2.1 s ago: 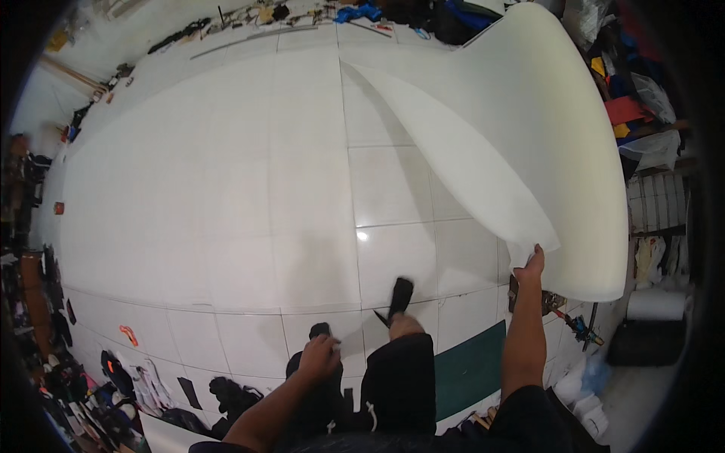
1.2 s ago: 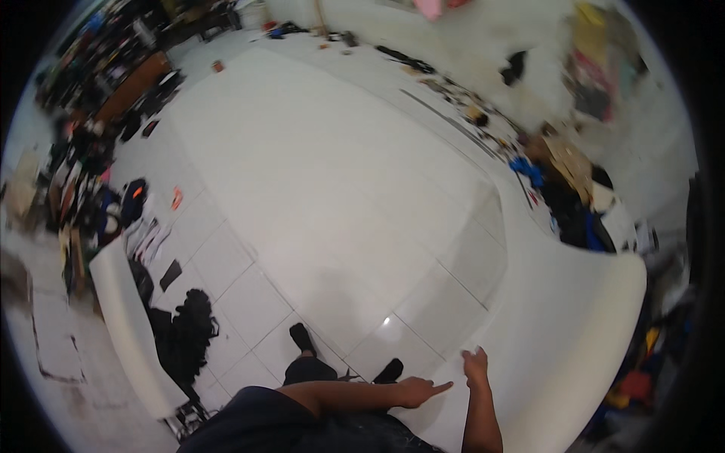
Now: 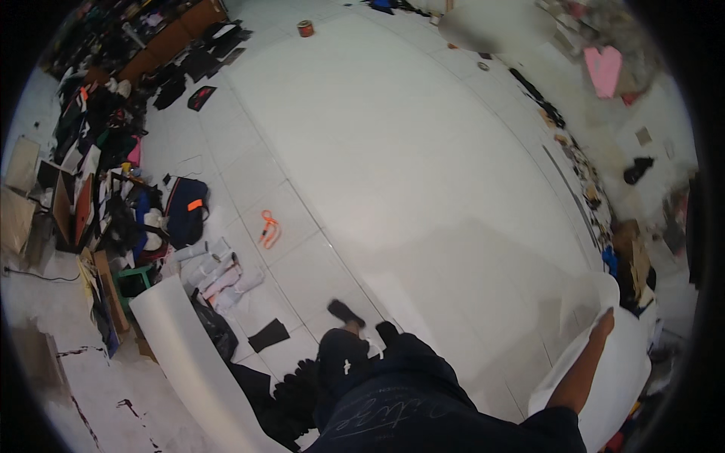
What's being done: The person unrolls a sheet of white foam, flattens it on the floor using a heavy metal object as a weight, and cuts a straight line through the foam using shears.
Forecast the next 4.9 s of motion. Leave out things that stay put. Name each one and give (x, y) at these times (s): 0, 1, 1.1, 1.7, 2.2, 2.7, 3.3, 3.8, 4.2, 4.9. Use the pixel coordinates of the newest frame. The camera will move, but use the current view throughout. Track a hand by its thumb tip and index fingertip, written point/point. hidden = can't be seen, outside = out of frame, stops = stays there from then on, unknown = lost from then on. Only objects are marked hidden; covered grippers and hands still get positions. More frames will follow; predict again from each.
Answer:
white foam sheet on a roll: (606, 368) (521, 179) (504, 170) (308, 30) outside outside outside outside outside (296, 15)
left hand: (279, 420)/(279, 421) (177, 219)/(179, 221) (174, 213)/(176, 216) (160, 81)/(161, 84) (203, 34)/(204, 37) (253, 1)/(255, 3) outside outside outside (284, 2)/(290, 5)
right hand: (611, 306)/(603, 309) (502, 94)/(517, 115) (492, 89)/(506, 110) (333, 17)/(343, 26) (286, 17)/(290, 22) (281, 2)/(282, 5) outside outside outside (237, 31)/(236, 34)

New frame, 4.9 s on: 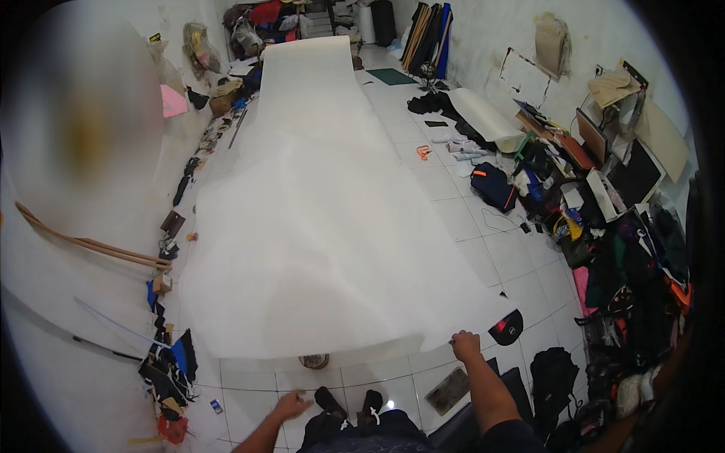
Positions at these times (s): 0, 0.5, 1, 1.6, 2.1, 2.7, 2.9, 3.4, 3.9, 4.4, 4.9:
white foam sheet on a roll: (328, 215) (295, 236) (324, 267) (326, 278) (325, 298) (344, 302) (344, 291) (333, 288) (327, 288) (315, 286) (307, 301)
left hand: (305, 401)/(297, 391) outside (258, 359)/(258, 362) (251, 354)/(244, 359) (224, 329)/(214, 325) (248, 359)/(239, 355) (244, 355)/(235, 353) (251, 358)/(242, 354) (253, 357)/(241, 354) (257, 356)/(247, 359) (275, 353)/(277, 352)
right hand: (445, 340)/(449, 338) (417, 337)/(422, 335) (410, 347)/(413, 345) (419, 340)/(422, 336) (436, 298)/(440, 293) (435, 340)/(437, 336) (428, 341)/(430, 337) (429, 334)/(432, 332) (429, 338)/(432, 336) (435, 340)/(438, 338) (364, 371)/(365, 362)

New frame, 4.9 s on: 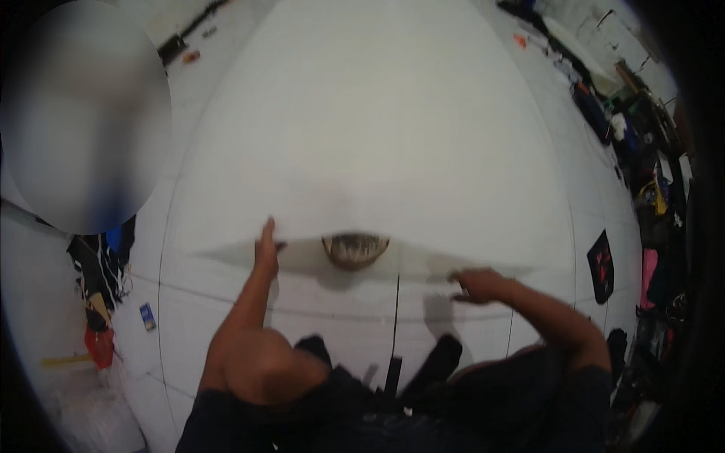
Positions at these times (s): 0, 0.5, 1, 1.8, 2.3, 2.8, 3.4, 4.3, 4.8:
white foam sheet on a roll: (374, 119) (378, 139) (385, 171) (451, 134) (471, 130) (476, 145) (480, 153) (491, 160) (479, 174)
round red metal weight: (355, 250) (349, 238) (381, 298) (397, 320) stops
left hand: (272, 219)/(278, 221) (271, 227)/(269, 233) (274, 239)/(268, 250) (256, 239)/(257, 244) (229, 221)/(235, 221) (253, 244)/(258, 246) (253, 261)/(244, 249) (251, 256)/(246, 251) (241, 250)/(248, 251)
right hand: (454, 296)/(455, 277) (353, 237)/(362, 216) (385, 307)/(394, 290) (524, 255)/(527, 275) (563, 226)/(563, 233) (538, 266)/(533, 272) (539, 274)/(534, 279) (552, 276)/(548, 284) (557, 272)/(567, 268)

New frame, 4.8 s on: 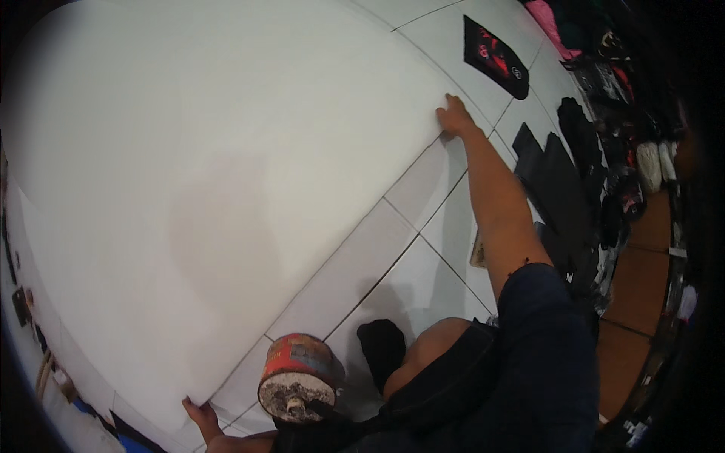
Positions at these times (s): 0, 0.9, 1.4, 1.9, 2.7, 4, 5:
white foam sheet on a roll: (210, 153) (144, 289) (110, 303) (77, 255) (92, 101) stops
round red metal weight: (299, 379) (299, 379) (299, 379) (299, 379) (292, 384) (187, 325) (187, 325)
left hand: (184, 396)/(188, 387) (171, 420)/(174, 414) (177, 417)/(182, 422) (226, 369)/(196, 354) (223, 367)/(193, 345) unknown
right hand: (439, 110)/(448, 95) (323, 248)/(307, 219) (329, 247)/(319, 208) (319, 251)/(310, 208) (304, 397)/(291, 387) unknown

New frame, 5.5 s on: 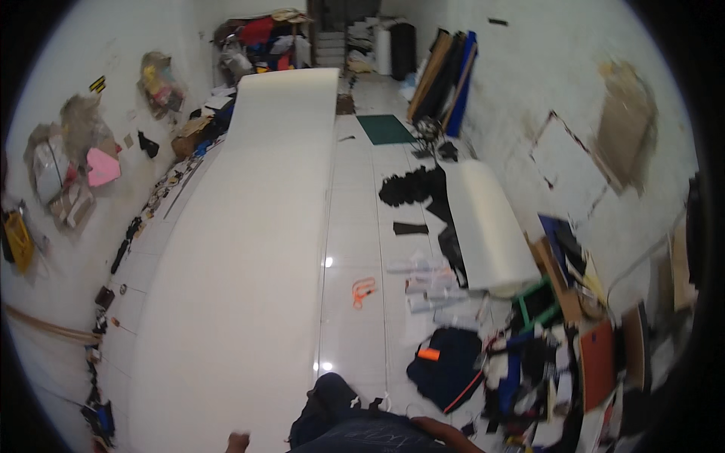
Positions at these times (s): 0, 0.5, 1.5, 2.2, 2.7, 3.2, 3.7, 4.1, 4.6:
white foam sheet on a roll: (249, 255) (249, 255) (249, 255) (249, 255) (249, 255) (249, 255) (249, 255) (297, 163) (299, 152)
left hand: (250, 432)/(248, 431) (286, 269)/(280, 273) (311, 156)/(307, 161) (352, 115)/(349, 120) (360, 116)/(361, 120) (353, 131)/(353, 134) (334, 139)/(330, 142) stops
right hand: (412, 425)/(407, 426) (401, 299)/(396, 302) (384, 141)/(382, 145) (378, 109)/(378, 113) (372, 101)/(372, 105) (343, 118)/(345, 120) (337, 123)/(337, 124) (334, 130)/(337, 133) (319, 141)/(319, 142)

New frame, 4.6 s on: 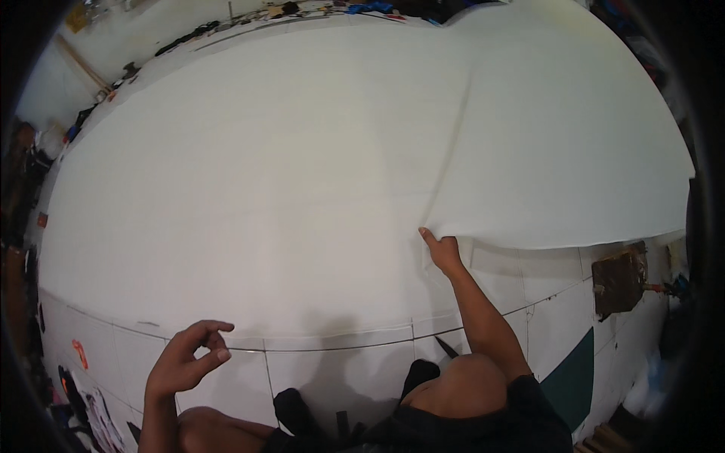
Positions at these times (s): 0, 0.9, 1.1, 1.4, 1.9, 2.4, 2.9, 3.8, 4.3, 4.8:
white foam sheet on a roll: (323, 170) (267, 235) (237, 236) (221, 230) (178, 208) (227, 229) (233, 236) (348, 241) (336, 241) (336, 248)
left hand: (227, 353)/(227, 330) (213, 320)/(204, 321) (206, 323)/(200, 326) (195, 316)/(200, 327) (144, 276)/(142, 285) (173, 309)/(173, 313) (198, 319)/(200, 323) (189, 318)/(193, 321) stops
right hand: (428, 229)/(437, 225) (493, 277)/(490, 288) (499, 262)/(491, 265) (528, 213)/(522, 214) (560, 157)/(550, 156) (518, 264)/(513, 263) (499, 276)/(495, 280) (470, 300)/(475, 304) (454, 299)/(458, 307) (434, 300)/(434, 309)

